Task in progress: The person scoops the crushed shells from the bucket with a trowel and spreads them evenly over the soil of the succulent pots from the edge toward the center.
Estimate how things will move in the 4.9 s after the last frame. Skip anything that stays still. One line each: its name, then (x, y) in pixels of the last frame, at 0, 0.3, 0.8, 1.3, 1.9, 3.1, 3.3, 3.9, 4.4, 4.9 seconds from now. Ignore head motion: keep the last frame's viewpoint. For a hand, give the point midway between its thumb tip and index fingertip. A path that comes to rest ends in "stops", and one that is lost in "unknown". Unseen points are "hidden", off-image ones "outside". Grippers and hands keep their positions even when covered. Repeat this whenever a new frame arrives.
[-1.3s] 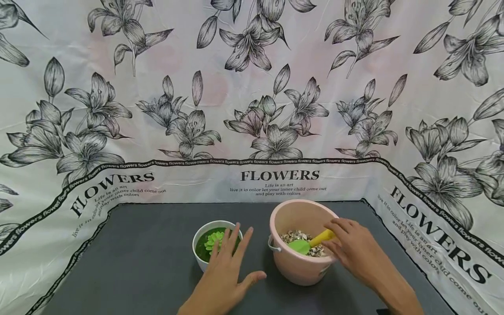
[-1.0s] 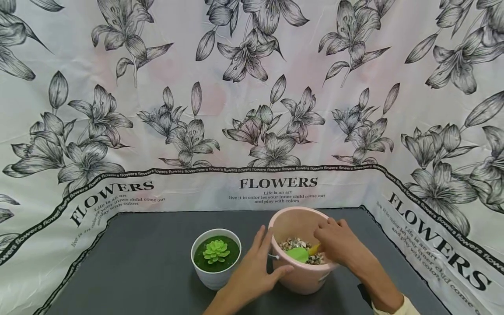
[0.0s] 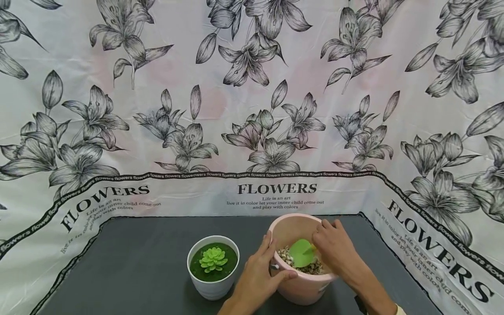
green trowel with yellow handle: (310, 250) (304, 255) (309, 250) (318, 242) (316, 234) (231, 249) (227, 248) (218, 250) (219, 250) (240, 239)
white pot with green succulent: (213, 266) (213, 266) (213, 266) (213, 266) (213, 266) (214, 269) (214, 269) (212, 272) (210, 274) (213, 277)
left hand: (291, 252) (291, 252) (292, 252) (290, 250) (272, 246) (205, 259) (206, 260) (207, 265) (201, 269) (203, 271)
right hand: (326, 244) (325, 249) (330, 246) (335, 237) (334, 230) (248, 242) (242, 244) (233, 242) (237, 241) (264, 231)

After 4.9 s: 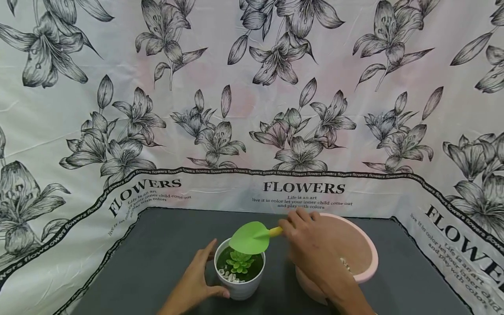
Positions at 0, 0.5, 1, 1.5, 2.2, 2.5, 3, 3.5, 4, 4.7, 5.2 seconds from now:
green trowel with yellow handle: (265, 234) (319, 218) (346, 232) (340, 240) (335, 254) (332, 255) (342, 249) (352, 242) (340, 235) (298, 238) (264, 249)
left hand: (230, 262) (252, 246) (290, 240) (315, 244) (313, 246) (314, 247) (313, 247) (311, 246) (292, 237) (244, 242) (228, 248)
right hand: (290, 229) (340, 217) (363, 230) (354, 238) (347, 250) (347, 250) (360, 243) (373, 237) (361, 230) (315, 233) (282, 242)

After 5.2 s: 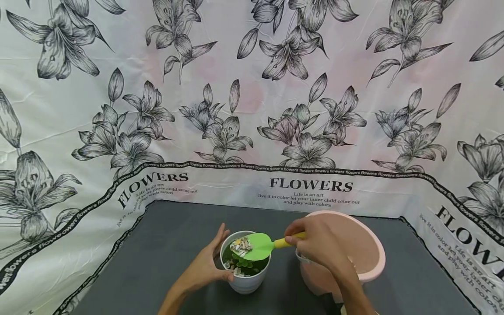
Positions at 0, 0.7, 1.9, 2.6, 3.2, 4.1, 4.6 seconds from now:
green trowel with yellow handle: (271, 245) (251, 243) (277, 228) (351, 227) (348, 247) (341, 252) (345, 247)
left hand: (234, 243) (236, 248) (240, 259) (292, 233) (324, 246) (323, 246) (319, 242)
right hand: (288, 239) (265, 241) (298, 227) (365, 226) (362, 246) (358, 243) (364, 239)

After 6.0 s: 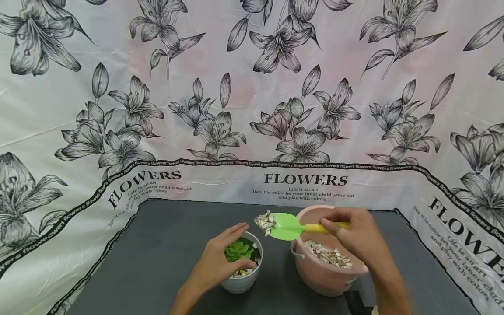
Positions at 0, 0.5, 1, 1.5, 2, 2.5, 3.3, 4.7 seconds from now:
green trowel with yellow handle: (302, 228) (264, 242) (243, 245) (240, 244) (251, 233) (302, 224) (353, 248) (336, 243)
left hand: (257, 242) (227, 244) (231, 251) (229, 255) (230, 265) (229, 273) (295, 231) (314, 242)
right hand: (323, 221) (282, 232) (267, 243) (260, 241) (269, 230) (320, 223) (364, 244) (349, 238)

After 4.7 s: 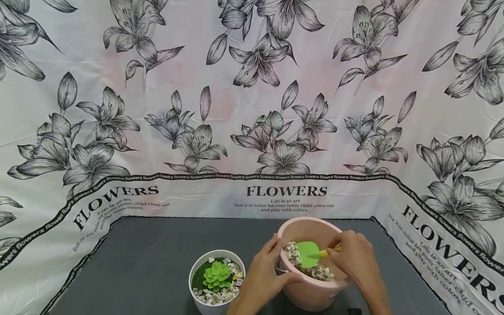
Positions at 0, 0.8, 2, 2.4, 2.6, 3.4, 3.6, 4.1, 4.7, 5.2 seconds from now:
green trowel with yellow handle: (318, 254) (329, 245) (270, 251) (246, 262) (238, 267) (222, 265) (223, 262) (246, 249) (302, 240) (336, 242)
left hand: (297, 255) (296, 254) (223, 256) (207, 266) (209, 270) (206, 272) (207, 281) (212, 276) (235, 244) (284, 242)
right hand: (331, 249) (347, 240) (290, 244) (264, 254) (254, 259) (239, 262) (239, 262) (265, 245) (321, 239) (347, 242)

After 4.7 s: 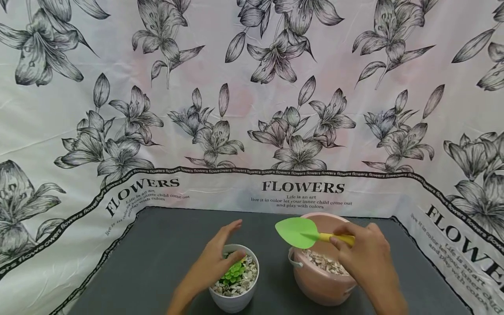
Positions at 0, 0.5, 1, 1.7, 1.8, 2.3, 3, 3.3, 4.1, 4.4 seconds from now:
green trowel with yellow handle: (316, 235) (350, 238) (341, 255) (336, 252) (334, 252) (333, 252) (346, 246) (349, 245) (324, 244) (313, 246)
left hand: (250, 235) (298, 236) (309, 244) (310, 246) (310, 246) (310, 246) (310, 246) (310, 247) (284, 240) (269, 241)
right hand: (335, 235) (363, 240) (349, 252) (353, 251) (353, 250) (350, 245) (365, 238) (371, 238) (350, 238) (335, 238)

